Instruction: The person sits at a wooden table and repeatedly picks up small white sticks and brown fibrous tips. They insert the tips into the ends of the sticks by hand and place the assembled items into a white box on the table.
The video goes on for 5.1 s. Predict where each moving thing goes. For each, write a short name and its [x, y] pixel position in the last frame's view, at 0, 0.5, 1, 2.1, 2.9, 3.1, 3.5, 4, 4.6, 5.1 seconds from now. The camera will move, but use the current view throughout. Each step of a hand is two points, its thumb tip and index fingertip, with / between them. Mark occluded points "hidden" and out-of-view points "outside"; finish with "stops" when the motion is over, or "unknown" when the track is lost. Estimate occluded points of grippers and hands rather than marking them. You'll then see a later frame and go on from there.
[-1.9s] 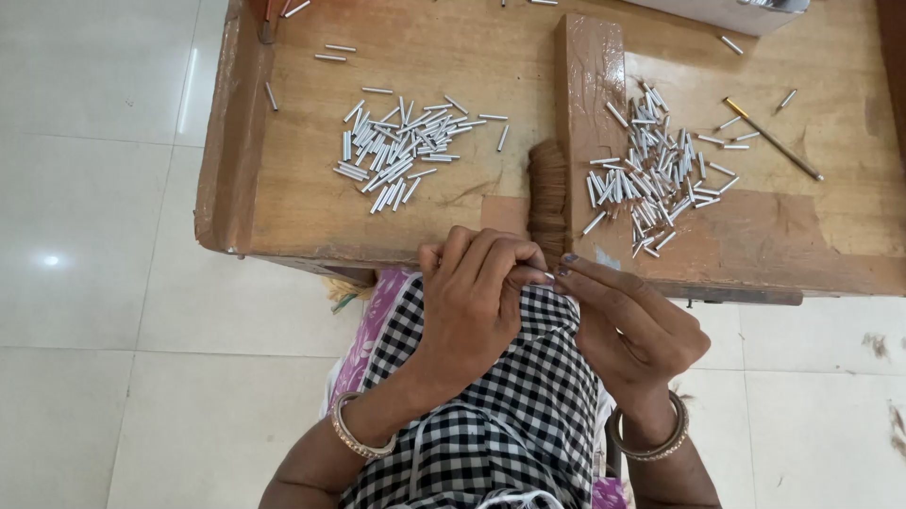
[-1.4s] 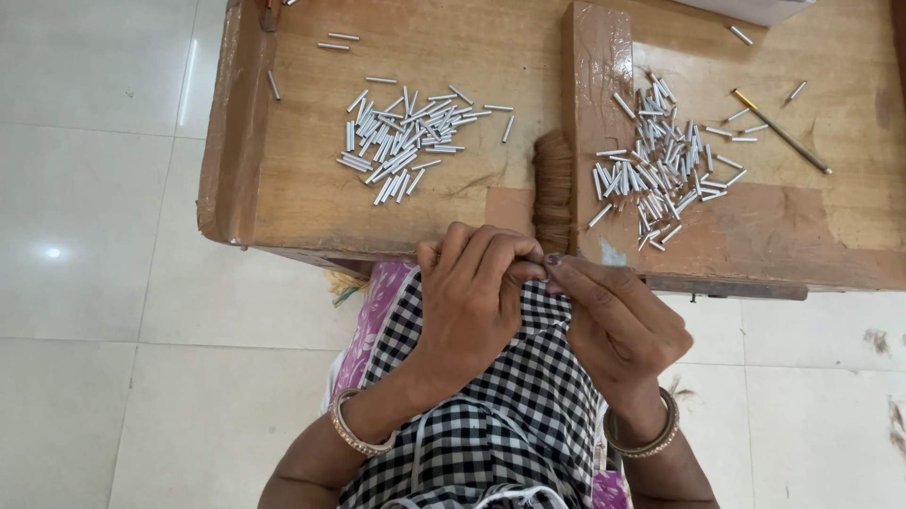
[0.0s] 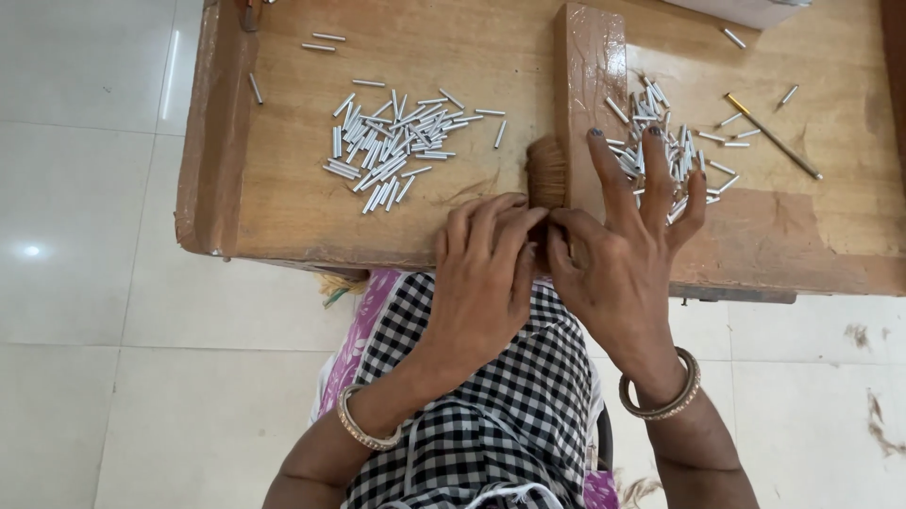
small white tube: hidden hidden hidden [555, 259] [550, 269] [547, 269] [545, 264] [544, 271] [542, 292] hidden
tuft of brown bristles: hidden [555, 245] [573, 269] [569, 264] [566, 273] [560, 273] [560, 269] [561, 273] hidden hidden
left hand: [525, 252]/[532, 199] [536, 241]/[534, 219] [558, 272]/[556, 258] [535, 253]/[536, 244] [523, 260]/[527, 253] [518, 261]/[523, 251] [517, 258]/[519, 253] [522, 267]/[529, 261] [520, 278]/[528, 284] [536, 279]/[525, 224]
right hand: [549, 238]/[548, 220] [571, 253]/[578, 243] [588, 264]/[584, 253] [581, 259]/[584, 256] [586, 267]/[580, 254] [579, 274]/[563, 255] [570, 268]/[576, 237] [560, 274]/[585, 258] [579, 289]/[566, 291] [632, 244]/[633, 237]

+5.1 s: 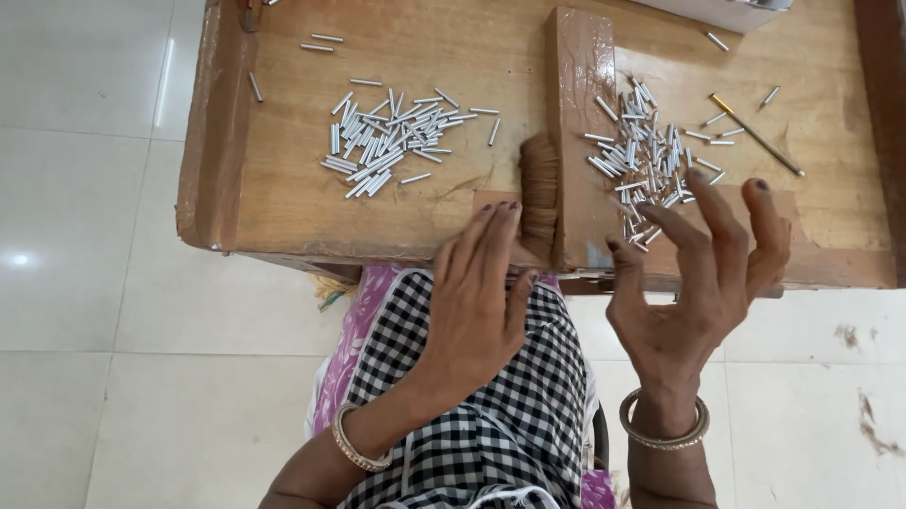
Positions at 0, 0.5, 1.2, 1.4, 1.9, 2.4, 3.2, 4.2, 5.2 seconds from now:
small white tube: [415, 178] [415, 178] [415, 178] [415, 178] [415, 178] [540, 277] [531, 271] [536, 297] hidden
tuft of brown bristles: hidden hidden [556, 262] [556, 271] [552, 267] [551, 278] [538, 275] hidden hidden
left hand: [530, 276]/[518, 221] [531, 250]/[532, 216] [549, 263]/[545, 253] [543, 271]/[545, 262] [495, 236]/[492, 224] [524, 270]/[523, 262] [520, 261]/[511, 253] [516, 276]/[519, 282] [514, 266]/[510, 208]
right hand: [623, 240]/[624, 232] [548, 240]/[552, 233] [562, 267]/[582, 244] [585, 259]/[580, 257] [581, 260]/[565, 254] [570, 271]/[567, 268] [558, 269]/[546, 256] [562, 284]/[554, 284] [537, 233]/[542, 230]

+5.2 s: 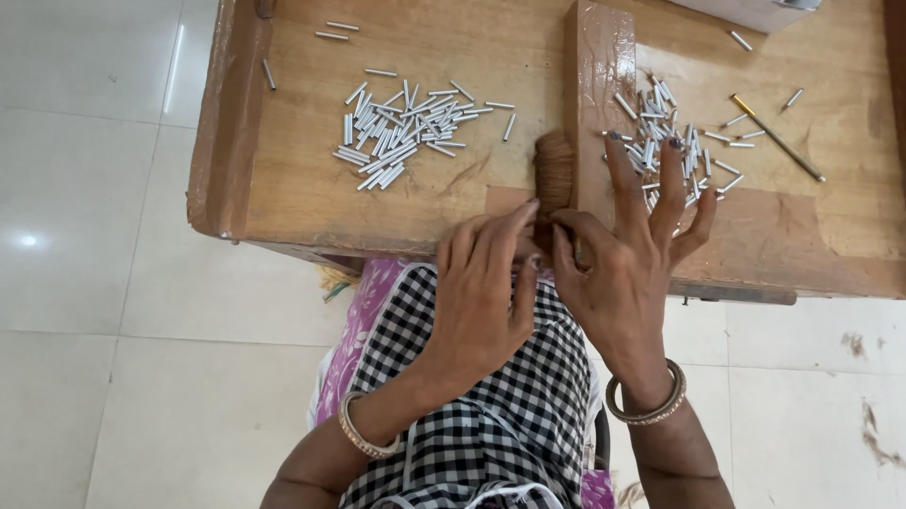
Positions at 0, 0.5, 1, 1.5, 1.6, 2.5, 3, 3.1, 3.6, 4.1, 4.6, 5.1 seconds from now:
small white tube: hidden hidden hidden hidden hidden [529, 250] [552, 272] [549, 270] [537, 268] [536, 268] [540, 275] [541, 291]
tuft of brown bristles: hidden [563, 240] [572, 257] [557, 264] [556, 269] [544, 259] [568, 276] [563, 275] hidden hidden hidden hidden
left hand: [528, 264]/[526, 205] [543, 235]/[544, 215] [564, 257]/[560, 245] [555, 272]/[551, 263] [555, 271]/[548, 266] [503, 243]/[508, 235] [525, 259]/[530, 251] [509, 259]/[523, 248] [493, 262]/[517, 246] [511, 269]/[523, 251] [520, 272]/[525, 265] [519, 276]/[528, 283]
right hand: [552, 231]/[557, 228] [568, 243]/[575, 235] [572, 265]/[600, 230] [590, 255]/[581, 253] [578, 262]/[573, 255] [566, 259]/[567, 258] [592, 264]/[581, 264] [591, 264]/[580, 263] [571, 269]/[558, 254] [563, 263]/[552, 256] [567, 265]/[560, 267] [572, 287]/[563, 283]

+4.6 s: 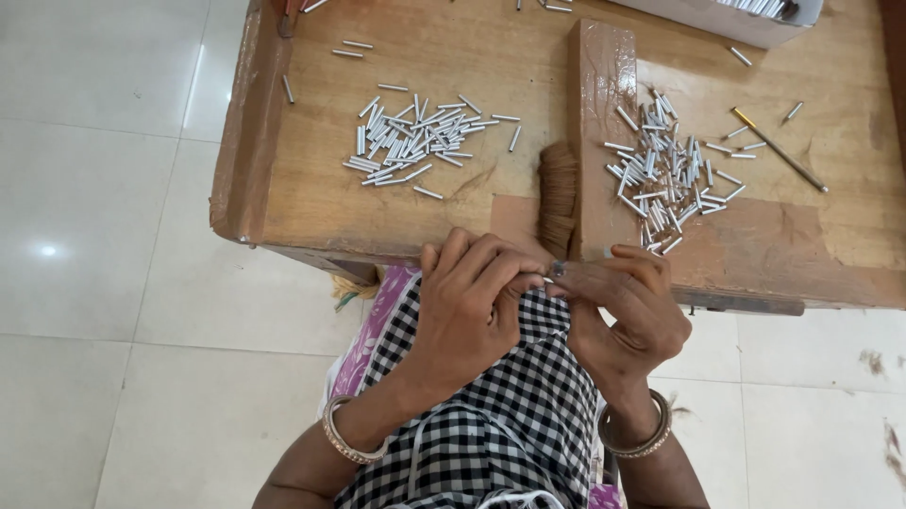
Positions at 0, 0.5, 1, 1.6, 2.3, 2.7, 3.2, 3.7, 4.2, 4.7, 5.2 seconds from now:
small white tube: [546, 280] [547, 296] [604, 245] hidden hidden hidden hidden hidden hidden hidden hidden
small white tube: [428, 192] [428, 192] [428, 192] [428, 192] [428, 192] [428, 192] [487, 234] [552, 279] [546, 272] [536, 269] [529, 259]
tuft of brown bristles: hidden hidden hidden hidden [574, 254] [571, 273] [560, 273] [566, 282] [560, 277] [554, 269] [548, 262]
left hand: [527, 276]/[531, 270] [526, 281]/[534, 288] [542, 273]/[536, 218] [544, 251]/[549, 221] [565, 258]/[561, 244] [558, 275]/[566, 271] [445, 198]/[442, 186] [529, 274]/[533, 262] [524, 263]/[521, 253] [520, 262]/[515, 254] [511, 262]/[515, 255]
right hand: [573, 271]/[566, 272] [578, 292]/[568, 288] [628, 253]/[630, 251] [561, 243]/[567, 234] [583, 262]/[600, 246] [622, 266]/[605, 262] [599, 274]/[583, 263] [577, 272]/[580, 272] [581, 272]/[568, 252] [563, 276]/[547, 254] [568, 275]/[574, 261]

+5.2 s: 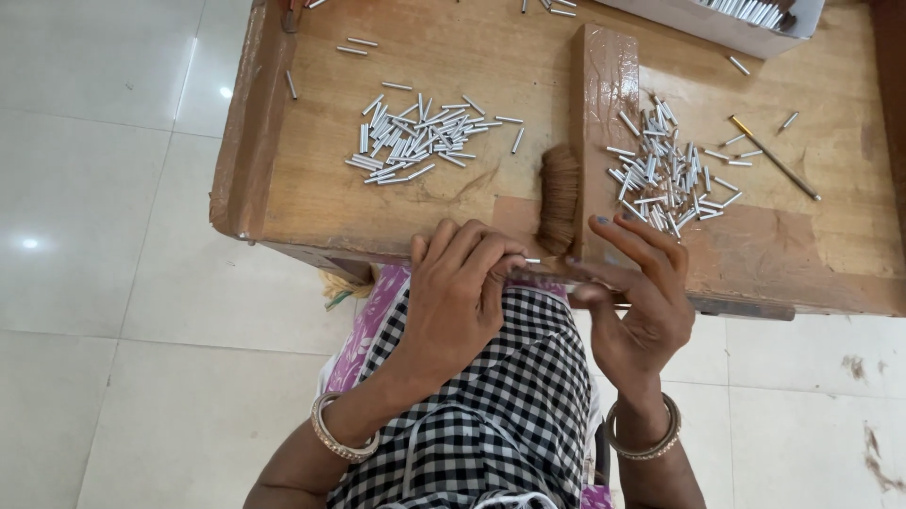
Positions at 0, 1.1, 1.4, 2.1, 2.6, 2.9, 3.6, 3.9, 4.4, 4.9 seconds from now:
small white tube: [531, 260] [541, 269] [534, 265] [514, 246] [535, 272] [538, 288] [547, 300] hidden hidden hidden
tuft of brown bristles: [549, 263] [558, 272] [550, 268] [528, 248] hidden hidden hidden hidden hidden hidden
left hand: [512, 263]/[516, 256] [520, 272]/[528, 260] [511, 270]/[518, 258] [484, 254]/[498, 237] [517, 271]/[524, 259] [530, 277]/[525, 275] [524, 289]/[532, 285] [543, 306]/[529, 229] [526, 285]/[514, 214] [539, 251]/[543, 229]
right hand: [568, 276]/[575, 263] [593, 250]/[576, 259] [590, 251]/[575, 250] [567, 265]/[579, 243] [563, 272]/[550, 261] [563, 278]/[555, 274] [574, 296]/[560, 296] [569, 263]/[586, 234] [554, 250]/[559, 240] [570, 263]/[577, 255]

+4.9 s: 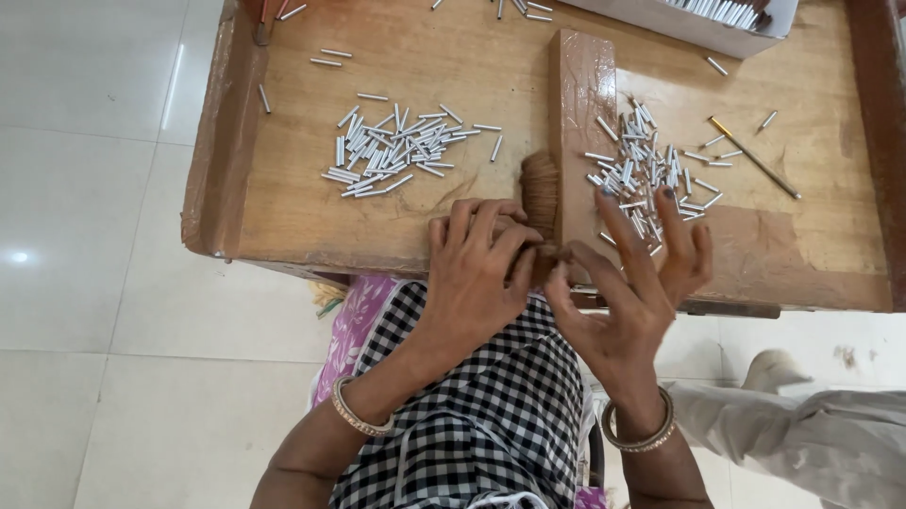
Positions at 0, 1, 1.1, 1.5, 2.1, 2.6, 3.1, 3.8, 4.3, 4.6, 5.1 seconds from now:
tuft of brown bristles: [548, 257] [548, 281] [542, 279] [635, 213] [616, 212] [614, 205] [610, 211] [609, 216] [608, 215] [607, 225] [604, 223]
left hand: [529, 255]/[531, 233] [539, 280]/[537, 270] [516, 269]/[513, 256] [373, 199]/[378, 185] [383, 203]/[377, 191] [386, 195]/[392, 179] [400, 173]/[414, 155] [401, 175]/[407, 161] [399, 171]/[402, 159] [398, 179]/[400, 167] [395, 179]/[398, 165]
right hand: [560, 265]/[566, 257] [570, 273]/[561, 263] [574, 266]/[561, 259] [656, 215]/[660, 206] [632, 218]/[634, 201] [620, 210]/[624, 195] [616, 212]/[621, 201] [615, 220]/[621, 208] [621, 225]/[625, 211] stops

